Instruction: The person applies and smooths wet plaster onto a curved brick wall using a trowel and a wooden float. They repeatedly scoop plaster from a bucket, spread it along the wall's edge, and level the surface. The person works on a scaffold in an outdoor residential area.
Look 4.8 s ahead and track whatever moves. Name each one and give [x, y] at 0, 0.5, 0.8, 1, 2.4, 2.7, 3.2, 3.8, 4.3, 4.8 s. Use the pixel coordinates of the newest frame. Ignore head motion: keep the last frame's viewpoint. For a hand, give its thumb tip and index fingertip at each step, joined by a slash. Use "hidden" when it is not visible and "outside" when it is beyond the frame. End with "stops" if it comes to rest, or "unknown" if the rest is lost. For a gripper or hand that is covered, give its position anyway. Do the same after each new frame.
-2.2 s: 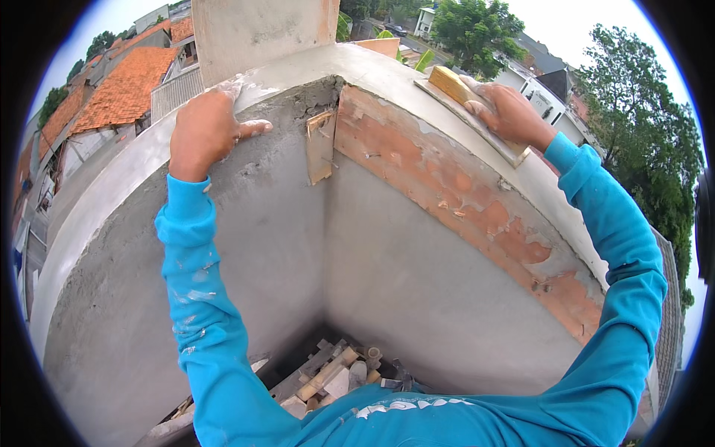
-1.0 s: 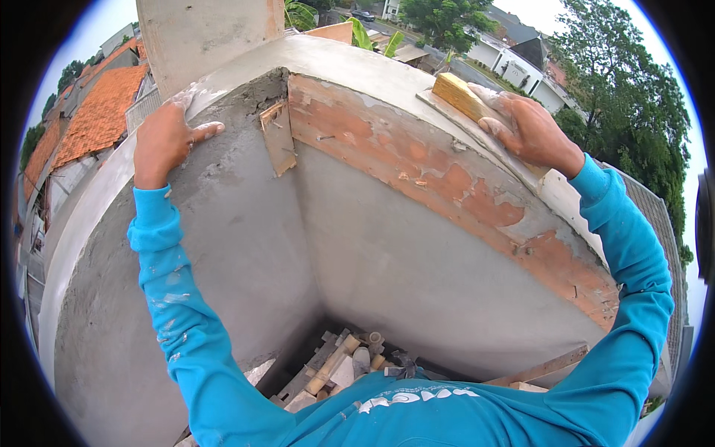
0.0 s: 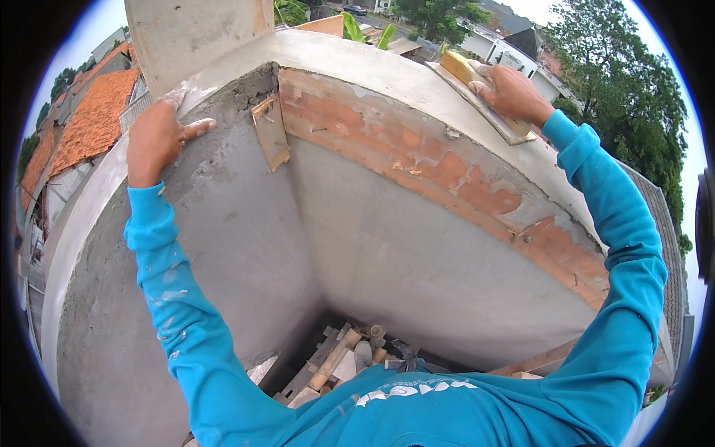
wooden plastering float with yellow handle: [476, 92] [490, 102] [473, 128] [485, 95] [484, 199] [485, 204] [502, 121] [499, 118] [514, 141] [477, 129]
right hand: [469, 85]/[476, 71] [488, 96]/[496, 84] [475, 116]/[477, 94] [482, 90]/[489, 78] [502, 226]/[481, 185] [507, 231]/[487, 192] [510, 118]/[488, 80] [500, 110]/[502, 91] [519, 141]/[527, 113] [485, 128]/[487, 97]

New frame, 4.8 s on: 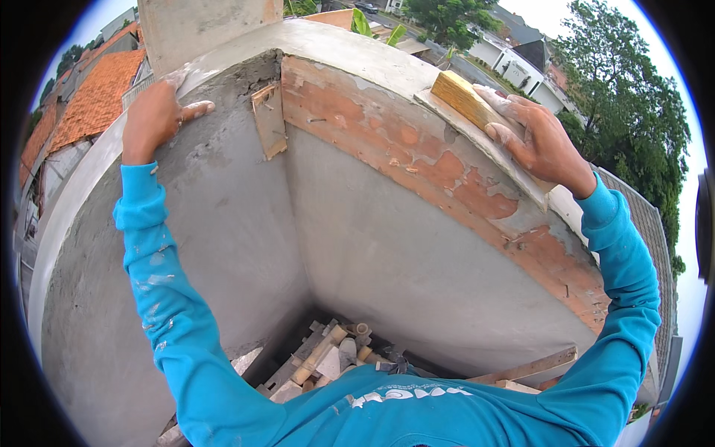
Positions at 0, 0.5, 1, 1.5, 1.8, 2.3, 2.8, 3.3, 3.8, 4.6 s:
wooden plastering float with yellow handle: [485, 132] [480, 126] [441, 105] [455, 116] [444, 64] [479, 90] [503, 105] [543, 171] [499, 150] [525, 178]
left hand: [207, 104]/[179, 81] [198, 108]/[180, 77] [196, 111]/[178, 79] [197, 113]/[176, 82] [218, 96]/[198, 65] [213, 100]/[194, 69] [211, 100]/[185, 74] [202, 105]/[184, 73] [195, 107]/[176, 76] [207, 102]/[177, 76]
right hand: [494, 131]/[498, 101] [491, 125]/[490, 100] [439, 102]/[441, 74] [455, 109]/[458, 82] [433, 58]/[448, 51] [471, 83]/[485, 74] [496, 95]/[507, 86] [545, 169]/[553, 147] [503, 149]/[508, 120] [534, 184]/[531, 125]

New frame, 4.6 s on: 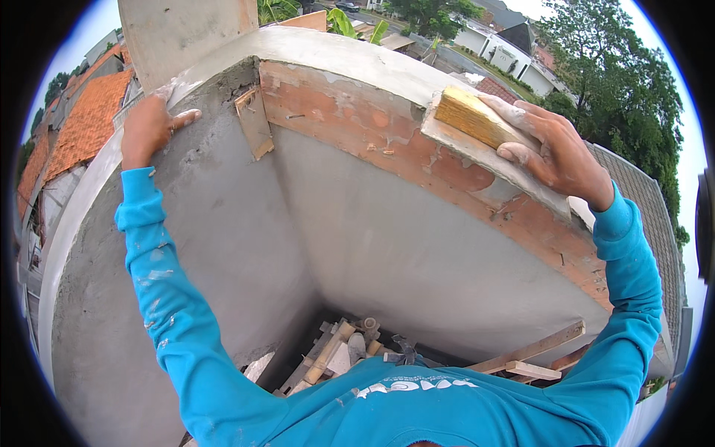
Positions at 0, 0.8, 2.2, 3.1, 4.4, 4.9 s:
wooden plastering float with yellow handle: [496, 145] [394, 61] [444, 95] [440, 291] [282, 36] [288, 33]
left hand: [196, 111]/[167, 90] [195, 115]/[172, 91] [181, 112]/[160, 91] [386, 295]/[389, 303] [285, 39]/[277, 22] [297, 28]/[288, 15]
right hand: [506, 149]/[496, 94] [389, 53]/[384, 41] [446, 87]/[437, 64] [459, 292]/[433, 281] [434, 344]/[434, 334] [421, 343]/[425, 334]

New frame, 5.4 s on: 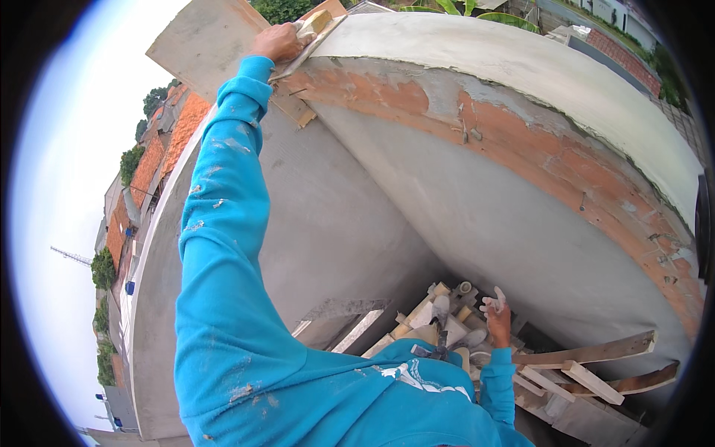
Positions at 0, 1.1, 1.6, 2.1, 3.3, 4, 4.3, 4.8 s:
wooden plastering float with yellow handle: [308, 40] [318, 33] [337, 59] [326, 22] [340, 28] [322, 28] [327, 59] [329, 22]
left hand: [313, 37]/[302, 25] [325, 30]/[309, 21] [341, 49]/[324, 34] [333, 20]/[319, 12] [342, 22]/[329, 11] [326, 25]/[313, 16] [331, 52]/[316, 39] [333, 21]/[320, 12]
right hand: [489, 300]/[496, 289] [501, 313]/[508, 302] [507, 292]/[513, 280] [507, 314]/[514, 303] [515, 308]/[522, 298] [511, 313]/[516, 304] stops

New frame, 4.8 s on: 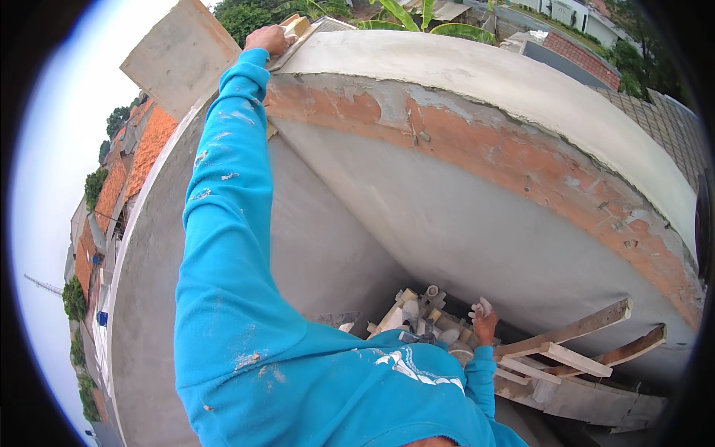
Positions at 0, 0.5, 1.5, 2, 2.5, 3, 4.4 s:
wooden plastering float with yellow handle: [293, 40] [331, 59] [356, 59] [411, 268] [391, 248] [465, 189] [384, 85]
left hand: [297, 40]/[285, 30] [336, 58]/[322, 43] [365, 56]/[348, 33] [403, 290]/[404, 248] [371, 268]/[384, 243] [248, 187]/[248, 174] [203, 178]/[179, 179]
right hand: [477, 309]/[482, 299] [473, 303]/[474, 293] [482, 321]/[483, 312] [477, 284]/[477, 271] [410, 284]/[401, 268] [499, 246]/[463, 220] [379, 90]/[401, 49]

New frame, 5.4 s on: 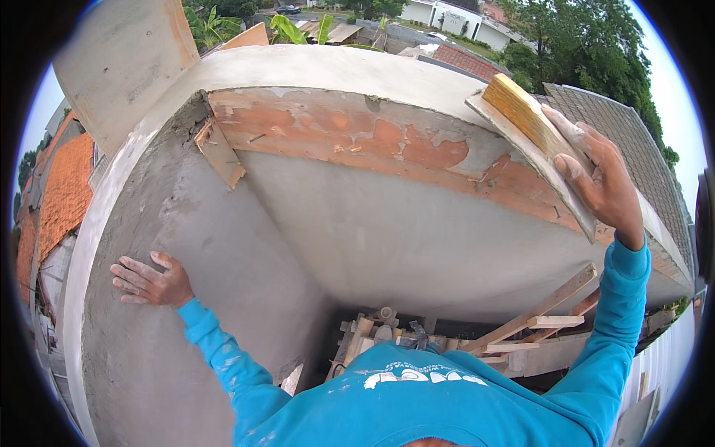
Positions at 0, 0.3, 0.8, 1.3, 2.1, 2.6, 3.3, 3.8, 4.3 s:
wooden plastering float with yellow handle: [536, 145] [433, 60] [577, 169] [502, 124] [550, 124] [541, 120] [467, 119] [561, 140] [546, 136]
right hand: [550, 157]/[553, 123] [436, 57]/[441, 38] [589, 177]/[598, 160] [523, 128]/[528, 111] [557, 125]/[564, 117] [548, 120]/[556, 111] [487, 118]/[491, 100] [572, 144]/[576, 133] [555, 139]/[557, 123]

